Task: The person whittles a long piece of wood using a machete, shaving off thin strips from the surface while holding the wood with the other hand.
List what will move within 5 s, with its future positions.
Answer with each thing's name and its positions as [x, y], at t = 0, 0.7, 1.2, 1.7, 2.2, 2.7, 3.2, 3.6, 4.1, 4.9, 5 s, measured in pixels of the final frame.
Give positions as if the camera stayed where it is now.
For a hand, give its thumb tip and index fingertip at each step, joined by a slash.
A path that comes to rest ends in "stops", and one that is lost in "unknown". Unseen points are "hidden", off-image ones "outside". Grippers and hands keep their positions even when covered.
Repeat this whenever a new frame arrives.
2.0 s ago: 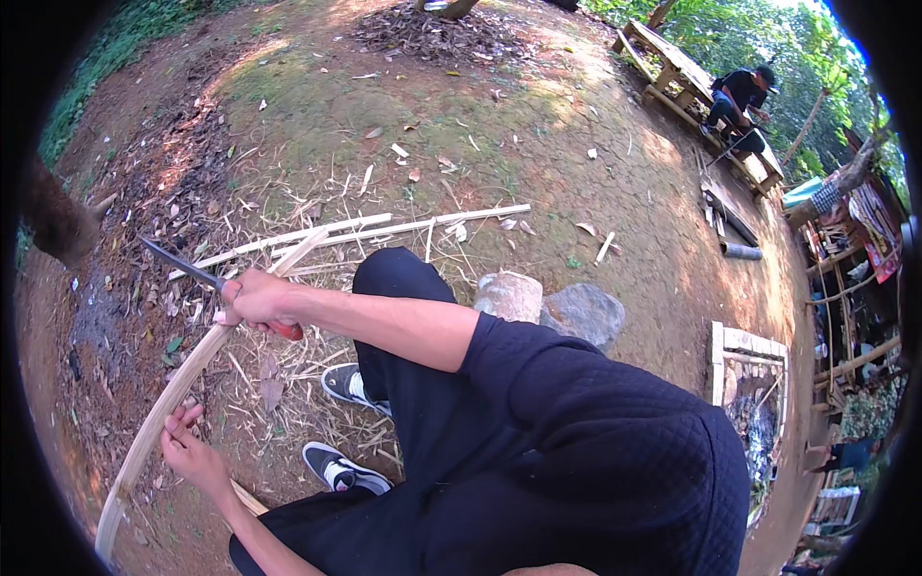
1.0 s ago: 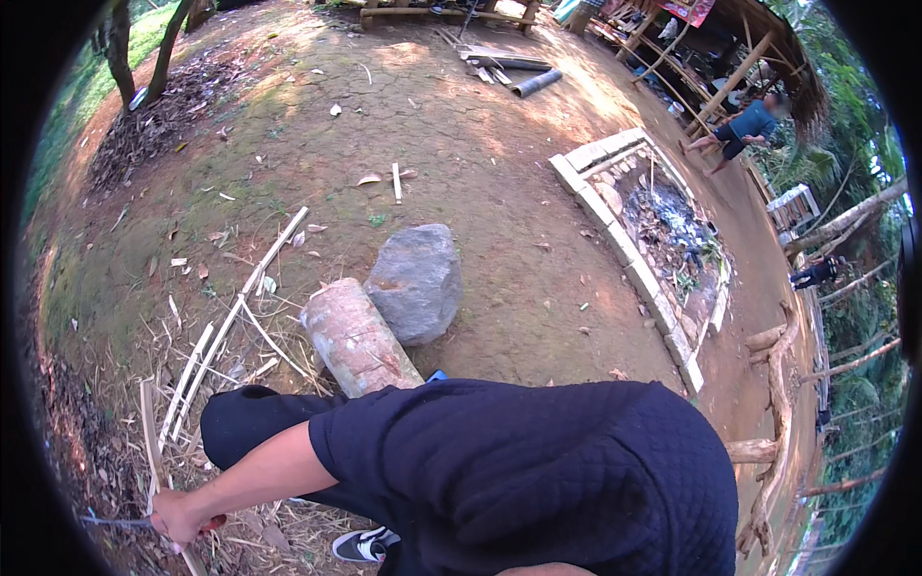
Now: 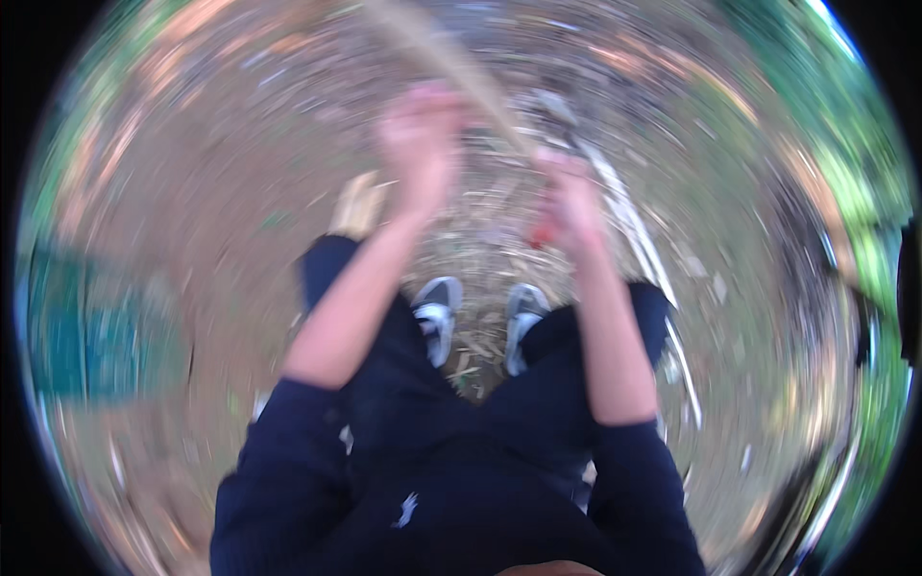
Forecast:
machete with reddish handle: [555, 161] hidden hidden [569, 102] [520, 113] [522, 121] [536, 107] [526, 133] [722, 164] [617, 107] [611, 116]
long pale bamboo strip: [454, 69] [428, 53] [484, 59] [418, 33] [446, 56] [484, 107] [483, 128] [475, 144] [447, 131] [345, 107] [377, 126]
left hand: [450, 95]/[459, 98] [380, 81]/[400, 84] [461, 122]/[440, 99] [437, 70]/[439, 76] [444, 75]/[425, 78] [471, 121]/[456, 120] [476, 140]/[460, 140] [468, 154]/[448, 158] [443, 142]/[426, 154] [472, 93]/[480, 91] [479, 102]/[484, 97]
right hand: [544, 161]/[546, 171] [474, 138]/[498, 159] [511, 151]/[511, 164] [535, 150]/[541, 164] [558, 178]/[570, 175] [583, 177]/[592, 175] [592, 172]/[602, 172] [588, 182]/[598, 187] [685, 191]/[688, 203] [587, 156]/[589, 173] [580, 156]/[586, 177]

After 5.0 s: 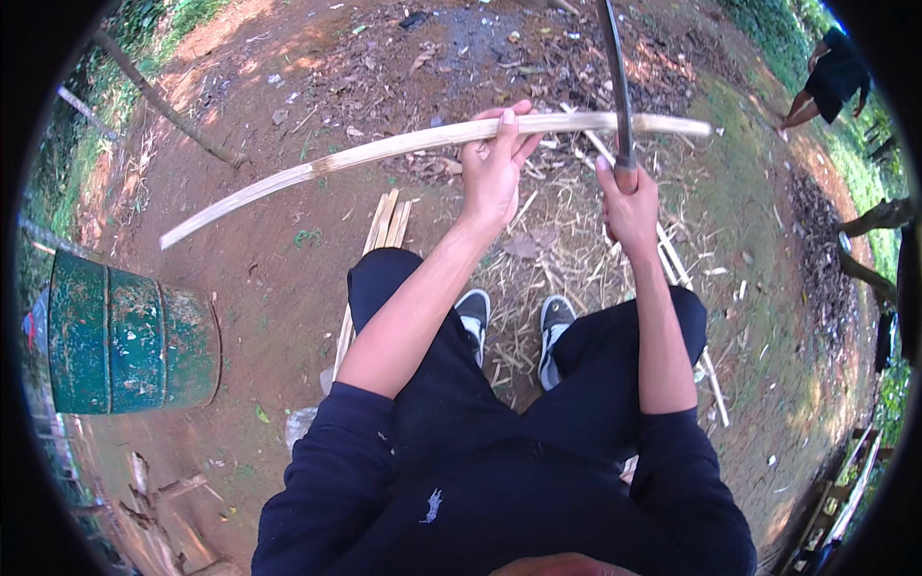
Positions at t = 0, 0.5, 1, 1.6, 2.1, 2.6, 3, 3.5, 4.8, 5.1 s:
machete with reddish handle: [625, 122] [654, 139] [694, 163] [671, 143] [505, 138] [555, 133] [595, 132] [630, 156] [641, 167] [600, 154]
long pale bamboo strip: [411, 141] [451, 176] [496, 141] [484, 143] [494, 165] [482, 184] [465, 193] [417, 198] [442, 291] [463, 328]
left hand: [504, 116]/[509, 111] [539, 151]/[551, 141] [561, 153]/[539, 125] [507, 145]/[471, 159] [479, 154]/[467, 185] [469, 178]/[461, 202] [453, 182]/[443, 203] [407, 183]/[390, 204] [420, 307]/[405, 322] [449, 341]/[453, 364]
right hand: [600, 162]/[606, 181] [615, 149]/[608, 153] [649, 155]/[649, 159] [633, 163]/[634, 174] [558, 196]/[568, 190] [588, 194]/[596, 192] [622, 183]/[629, 187] [633, 194]/[638, 198] [589, 189]/[593, 206] [572, 195]/[581, 216]

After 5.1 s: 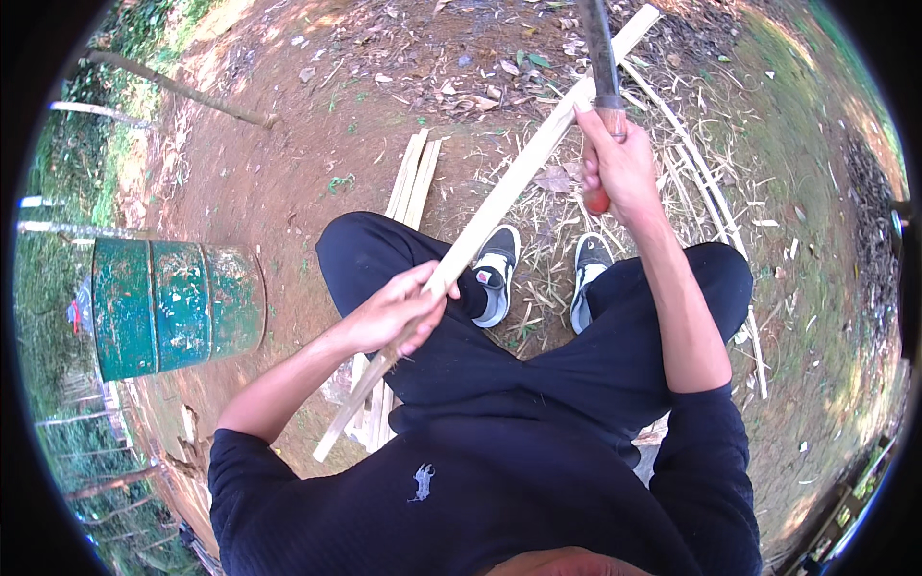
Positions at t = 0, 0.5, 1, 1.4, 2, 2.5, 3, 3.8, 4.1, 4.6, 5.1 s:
machete with reddish handle: [604, 72] [453, 219] [455, 230] [462, 195] [473, 189] [463, 218] [480, 195] [520, 161] [525, 175] [580, 126] [623, 128]
long pale bamboo strip: [454, 262] [439, 261] [429, 278] [423, 275] [419, 286] [434, 278] [438, 277] [440, 288] [446, 304] [454, 307] [457, 300]
left hand: [439, 275]/[448, 300] [429, 277]/[447, 294] [419, 305]/[434, 321] [414, 306]/[428, 324] [407, 334]/[422, 352] [421, 332]/[435, 349] [425, 338]/[433, 355] [424, 346]/[434, 363] [425, 348]/[437, 367] [423, 379]/[433, 391] [421, 356]/[451, 371]
right hand: [575, 118]/[589, 141] [543, 233]/[547, 221] [533, 223]/[536, 212] [540, 196]/[542, 195] [545, 187]/[554, 188] [549, 223]/[552, 216] [560, 210]/[562, 202] [574, 185]/[578, 184] [579, 195]/[583, 190] [613, 156]/[615, 167] [596, 143]/[591, 162]

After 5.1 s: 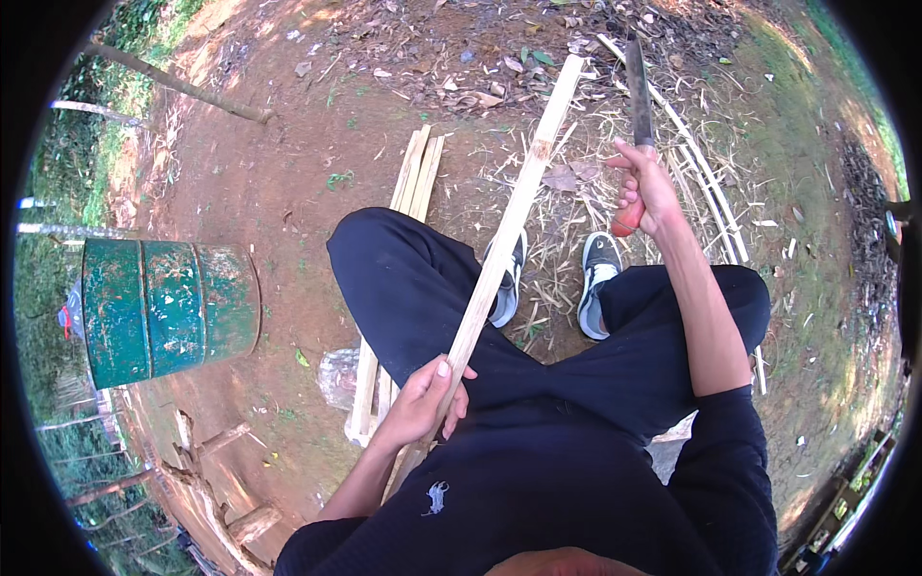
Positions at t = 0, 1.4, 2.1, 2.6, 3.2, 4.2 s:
machete with reddish handle: [643, 130] [600, 127] [482, 199] [500, 191] [534, 155] [498, 183]
long pale bamboo strip: [478, 302] [476, 276] [431, 321] [453, 336] [456, 316] [456, 298]
left hand: [443, 361]/[471, 375] [454, 289]/[488, 308] [422, 341]/[436, 369] [443, 357]/[454, 382] [446, 332]/[459, 361] [449, 325]/[457, 349]
right hand: [617, 144]/[609, 162] [568, 151]/[572, 177] [568, 221]/[573, 213] [573, 204]/[578, 201] [602, 176]/[608, 179] [585, 198]/[590, 188]

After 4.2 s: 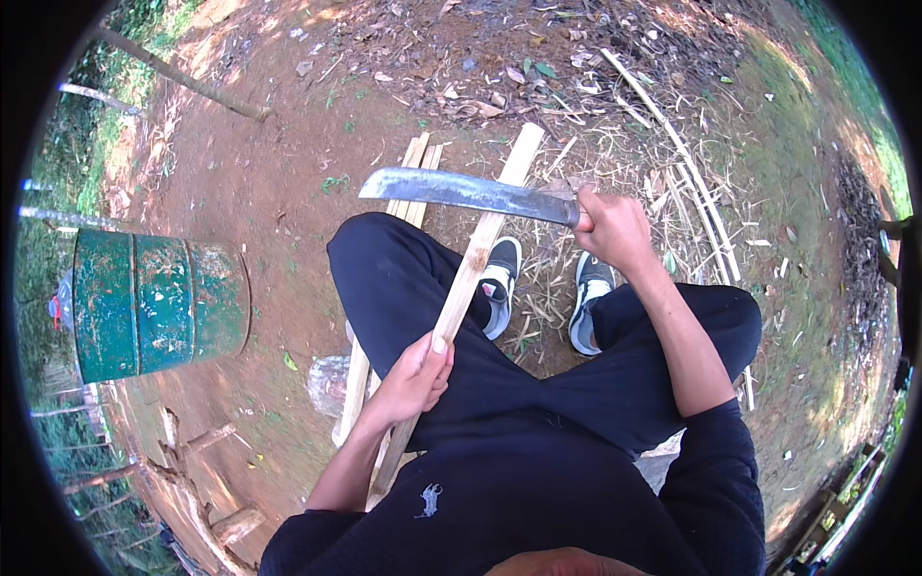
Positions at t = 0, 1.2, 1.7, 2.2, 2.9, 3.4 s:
machete with reddish handle: [498, 197] [524, 203] [583, 131] [414, 262] [367, 290] [383, 220]
long pale bamboo strip: [452, 312] [466, 345] [427, 323] [413, 337] [379, 358] [375, 353]
left hand: [444, 339]/[451, 363] [455, 372]/[458, 394] [419, 351]/[434, 373] [415, 362]/[423, 376] [384, 364]/[395, 380] [378, 367]/[392, 383]
right hand: [585, 216]/[590, 207] [610, 202]/[609, 199] [624, 189]/[633, 195] [509, 256]/[513, 246] [443, 243]/[442, 234] [444, 203]/[451, 199]

